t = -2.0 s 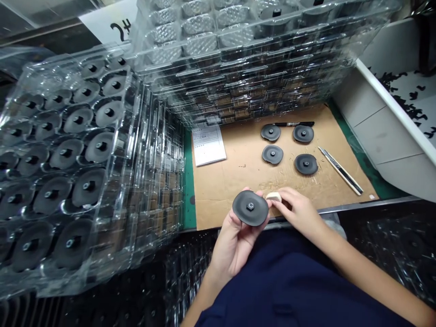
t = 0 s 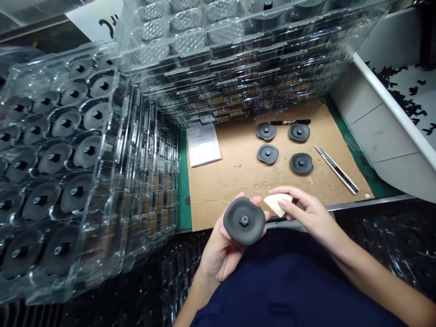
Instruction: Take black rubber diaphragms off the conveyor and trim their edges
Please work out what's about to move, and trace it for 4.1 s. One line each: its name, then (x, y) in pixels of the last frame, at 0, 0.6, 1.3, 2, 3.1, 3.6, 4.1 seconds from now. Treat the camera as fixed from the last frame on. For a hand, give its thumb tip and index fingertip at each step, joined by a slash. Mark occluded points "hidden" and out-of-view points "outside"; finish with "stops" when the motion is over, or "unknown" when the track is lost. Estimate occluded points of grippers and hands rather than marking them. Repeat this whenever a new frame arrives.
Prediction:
black rubber diaphragm: (244, 221) (249, 225) (253, 228) (246, 222) (250, 227) (245, 224) (240, 220)
cream wedge-shaped sponge: (277, 203) hidden hidden (261, 213) (246, 211) (247, 214) (229, 203)
left hand: (231, 224)/(242, 199) (229, 228)/(247, 202) (228, 235)/(252, 204) (240, 227)/(237, 199) (236, 236)/(245, 205) unknown
right hand: (279, 202)/(269, 196) (265, 223)/(257, 220) (265, 229)/(268, 235) (265, 216)/(246, 212) (270, 215)/(252, 203) (248, 212)/(236, 210) (246, 206)/(231, 203)

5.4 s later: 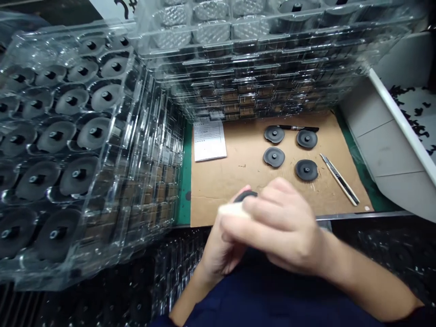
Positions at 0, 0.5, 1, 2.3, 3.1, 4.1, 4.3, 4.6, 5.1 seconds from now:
black rubber diaphragm: hidden (245, 212) (242, 209) (249, 167) (252, 12) stops
cream wedge-shaped sponge: (233, 211) (261, 172) hidden (253, 191) stops
black rubber diaphragm: hidden hidden hidden hidden hidden hidden hidden (337, 215) (264, 209)
right hand: (256, 221)/(235, 212) (262, 177)/(252, 170) unknown

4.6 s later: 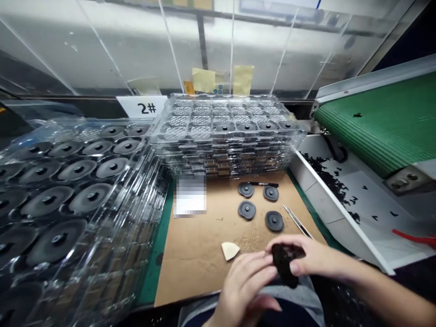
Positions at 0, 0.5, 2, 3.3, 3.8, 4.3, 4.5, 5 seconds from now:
cream wedge-shaped sponge: (230, 250) (230, 250) (209, 229) (222, 265) (245, 261) (243, 268) (243, 270) (212, 279)
black rubber diaphragm: (286, 262) (239, 268) (202, 246) hidden (223, 293) (221, 294) (219, 295) (220, 282)
left hand: (275, 311)/(274, 275) (241, 288)/(232, 247) (200, 252)/(195, 240) unknown
right hand: (292, 274)/(267, 249) (246, 255)/(238, 260) (210, 247)/(205, 248) (224, 274)/(211, 273) (245, 259)/(240, 256) (242, 271)/(236, 269) (242, 272)/(235, 269) (236, 287)/(219, 285)

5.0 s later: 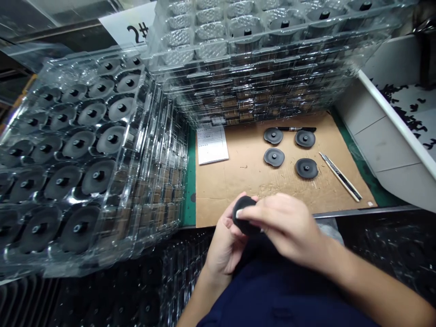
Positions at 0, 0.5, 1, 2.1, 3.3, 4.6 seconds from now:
cream wedge-shaped sponge: (241, 214) (238, 203) (273, 191) (233, 202) (230, 205) (277, 190)
left hand: (237, 221)/(243, 197) (235, 221)/(238, 194) (237, 221)/(238, 192) (229, 224)/(250, 197) (241, 216)/(254, 196) (240, 220)/(245, 190)
right hand: (266, 221)/(247, 219) (259, 207)/(244, 200) (272, 200)/(263, 186) (253, 200)/(236, 201) (261, 204)/(242, 201) (277, 201)/(267, 186)

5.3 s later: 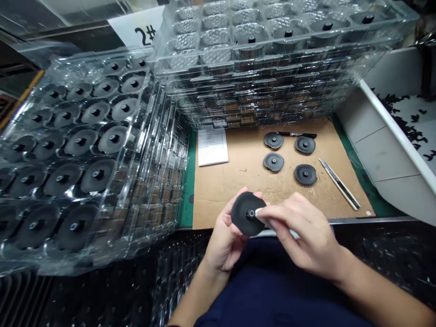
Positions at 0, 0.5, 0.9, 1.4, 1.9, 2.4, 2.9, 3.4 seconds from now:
cream wedge-shaped sponge: (262, 213) hidden hidden hidden (255, 197) stops
black rubber diaphragm: (249, 213) (240, 211) (250, 205) (259, 209) (285, 230) (278, 222) (267, 217) (272, 219)
left hand: (243, 227)/(244, 193) (219, 211)/(236, 187) (259, 222)/(220, 179) (267, 228)/(233, 182) (294, 251)/(261, 182) (287, 249)/(255, 181) (273, 236)/(253, 191) (275, 236)/(269, 205)

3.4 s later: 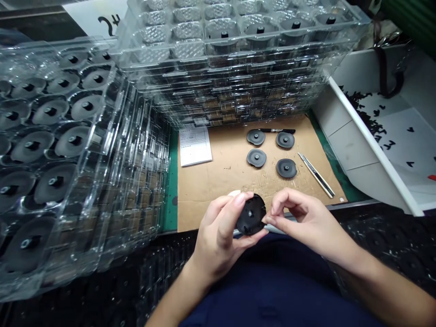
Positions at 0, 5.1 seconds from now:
black rubber diaphragm: (250, 214) (277, 213)
left hand: (256, 230)/(242, 200) outside/(217, 299)
right hand: (268, 221)/(274, 219) (284, 224)/(279, 194)

